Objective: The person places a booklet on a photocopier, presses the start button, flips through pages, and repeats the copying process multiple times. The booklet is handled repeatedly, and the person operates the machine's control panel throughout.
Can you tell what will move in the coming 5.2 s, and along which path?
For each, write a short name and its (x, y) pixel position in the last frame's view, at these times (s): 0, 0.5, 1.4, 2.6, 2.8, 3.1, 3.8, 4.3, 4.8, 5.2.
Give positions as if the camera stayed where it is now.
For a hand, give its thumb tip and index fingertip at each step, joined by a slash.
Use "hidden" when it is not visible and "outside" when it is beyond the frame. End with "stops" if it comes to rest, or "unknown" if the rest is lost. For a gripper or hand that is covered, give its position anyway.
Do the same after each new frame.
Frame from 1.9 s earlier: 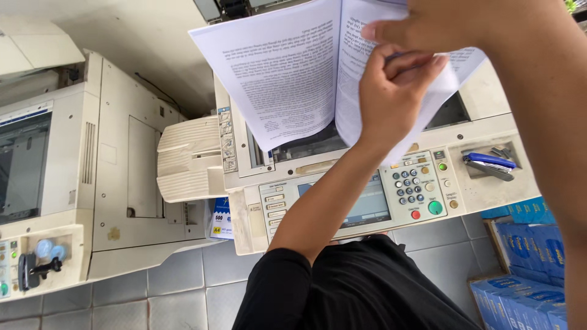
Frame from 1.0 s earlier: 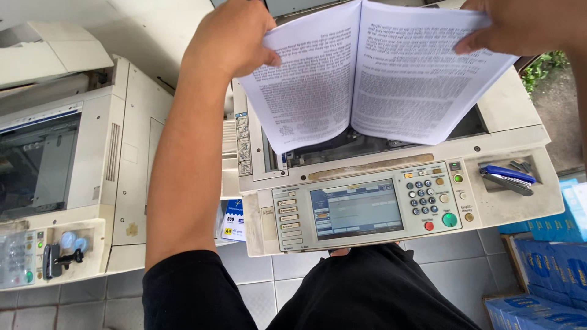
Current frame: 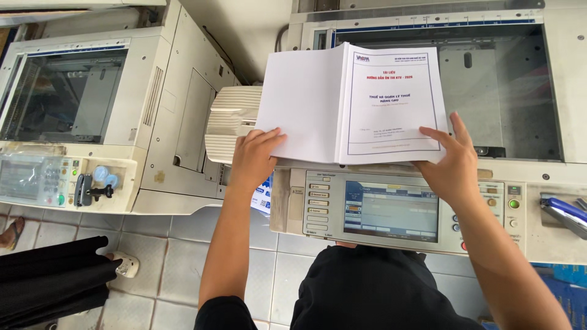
white booklet with printed cover: (347, 105) (344, 104) (346, 89) (350, 82) (350, 81) (351, 82) (352, 80) stops
left hand: (273, 157)/(284, 136) (358, 123)/(348, 88) (367, 90)/(347, 64) (369, 81)/(350, 54) (369, 82)/(351, 54) (370, 82)/(351, 55) (379, 85)/(353, 51) (386, 87)/(357, 51) stops
right hand: (411, 157)/(421, 130) (433, 117)/(437, 109) (417, 104)/(438, 93) (418, 96)/(444, 84) (419, 98)/(444, 85) (419, 97)/(445, 84) (425, 100)/(448, 90) (505, 133)/(494, 159) (501, 242)/(501, 276) (516, 234)/(517, 246)

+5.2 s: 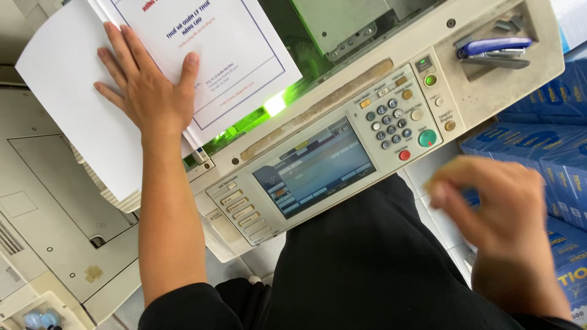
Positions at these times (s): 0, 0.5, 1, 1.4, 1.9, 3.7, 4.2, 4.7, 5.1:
white booklet with printed cover: (151, 73) (161, 66) (152, 62) (186, 51) outside (259, 4) (257, 8) (255, 12) (234, 26)
left hand: (201, 58)/(123, 29) (206, 56)/(133, 28) (196, 55)/(116, 26) (234, 43)/(151, 11) outside outside unknown
right hand: (431, 185)/(439, 192) (345, 304)/(353, 291) (440, 134)/(426, 165) (429, 131)/(419, 166) (434, 132)/(422, 168) (445, 133)/(441, 161) (440, 135)/(439, 166) (429, 153)/(416, 160) (409, 134)/(403, 135)

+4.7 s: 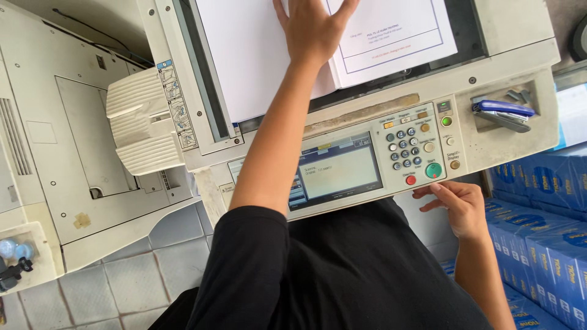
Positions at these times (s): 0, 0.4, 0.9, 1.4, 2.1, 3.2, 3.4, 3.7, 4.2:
white booklet with printed cover: (321, 32) (308, 33) (279, 45) (256, 44) (269, 48) (244, 73) (240, 63) (235, 70) (235, 75)
left hand: (359, 12)/outside (331, 103)/(313, 43) (301, 100)/(282, 67) (181, 113)/(177, 100) (99, 70)/(31, 38) (87, 100)/(53, 84) (76, 96)/(38, 88) (57, 100)/(39, 99) (79, 110)/(57, 109)
right hand: (436, 187)/(423, 191) (424, 157)/(418, 159) (332, 84)/(320, 77) outside outside outside outside outside outside

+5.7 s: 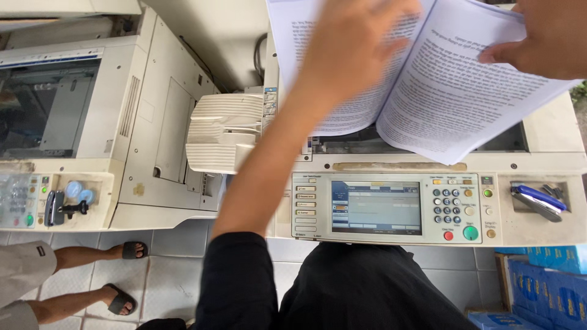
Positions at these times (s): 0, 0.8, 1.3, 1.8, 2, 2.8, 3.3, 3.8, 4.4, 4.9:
white booklet with printed cover: (408, 64) (382, 41) (317, 98) (328, 114) (327, 117) (333, 89) (332, 87) (334, 86) (335, 87) (337, 82)
left hand: (427, 62)/(429, 39) (313, 10)/(306, 4) (246, 125)/(263, 115) (309, 162)/(306, 115) (349, 139)/(333, 97) (352, 95)/(342, 74) (354, 93)/(343, 71) (358, 92)/(332, 62) (363, 93)/(336, 62) (364, 91)/(339, 60)
right hand: (485, 62)/(494, 28) (503, 45)/(499, 28) (404, 134)/(387, 121) (406, 165)/(409, 134) (404, 139)/(415, 122) (404, 111)/(420, 90) (404, 109)/(420, 88) (405, 106)/(420, 87) (495, 210)/(488, 237) (474, 238)/(469, 262)

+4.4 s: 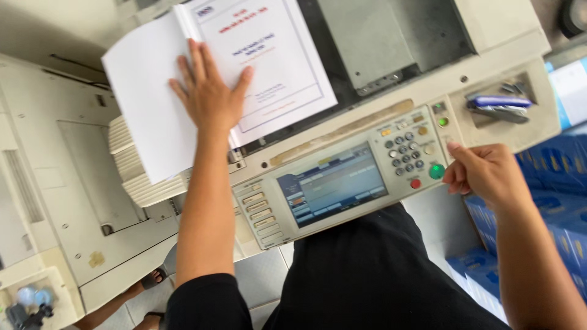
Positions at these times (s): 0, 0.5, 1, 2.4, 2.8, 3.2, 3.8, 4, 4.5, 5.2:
white booklet with printed cover: (216, 78) (214, 71) (214, 75) (325, 31) (318, 38) (319, 40) (314, 47) (312, 45) (322, 44) (287, 82)
left hand: (251, 69)/(198, 43) (251, 66)/(200, 40) (251, 66)/(200, 38) (369, 10)/outside (363, 10)/outside (360, 10)/outside (370, 15)/outside (370, 18)/outside (357, 20)/outside (312, 121)/(295, 99)
right hand: (448, 140)/(450, 173) (438, 171)/(441, 198) (441, 174)/(439, 195) (454, 162)/(460, 195) (465, 158)/(468, 189) (468, 157)/(474, 187) (455, 175)/(450, 192) (457, 175)/(464, 197) (464, 166)/(473, 195) (332, 139)/(323, 104)

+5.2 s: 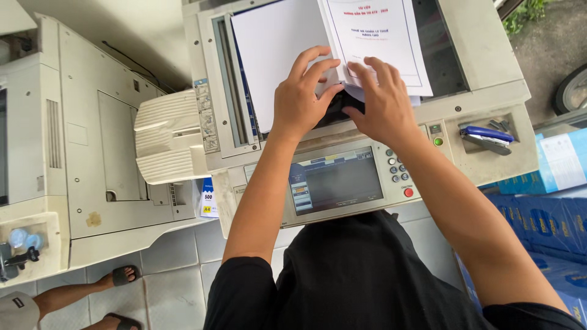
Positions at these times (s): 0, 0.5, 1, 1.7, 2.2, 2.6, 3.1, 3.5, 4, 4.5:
white booklet with printed cover: (332, 50) (349, 47) (372, 34) (357, 27) (360, 44) (366, 42) (335, 38) (253, 26) (267, 95) (275, 93)
left hand: (342, 90)/(335, 66) (282, 124)/(282, 106) (253, 20)/outside (263, 44)/(257, 40) (477, 43)/(458, 25) (372, 60)/(373, 12) (235, 30)/(225, 15) (145, 31)/(159, 12) (202, 170)/(209, 146) (304, 102)/(268, 67)
right hand: (355, 106)/(356, 68) (409, 58)/(384, 47) outside outside outside (425, 4)/outside (453, 8)/outside (363, 28)/(349, 19) (349, 136)/(340, 112) (352, 88)/(351, 79)

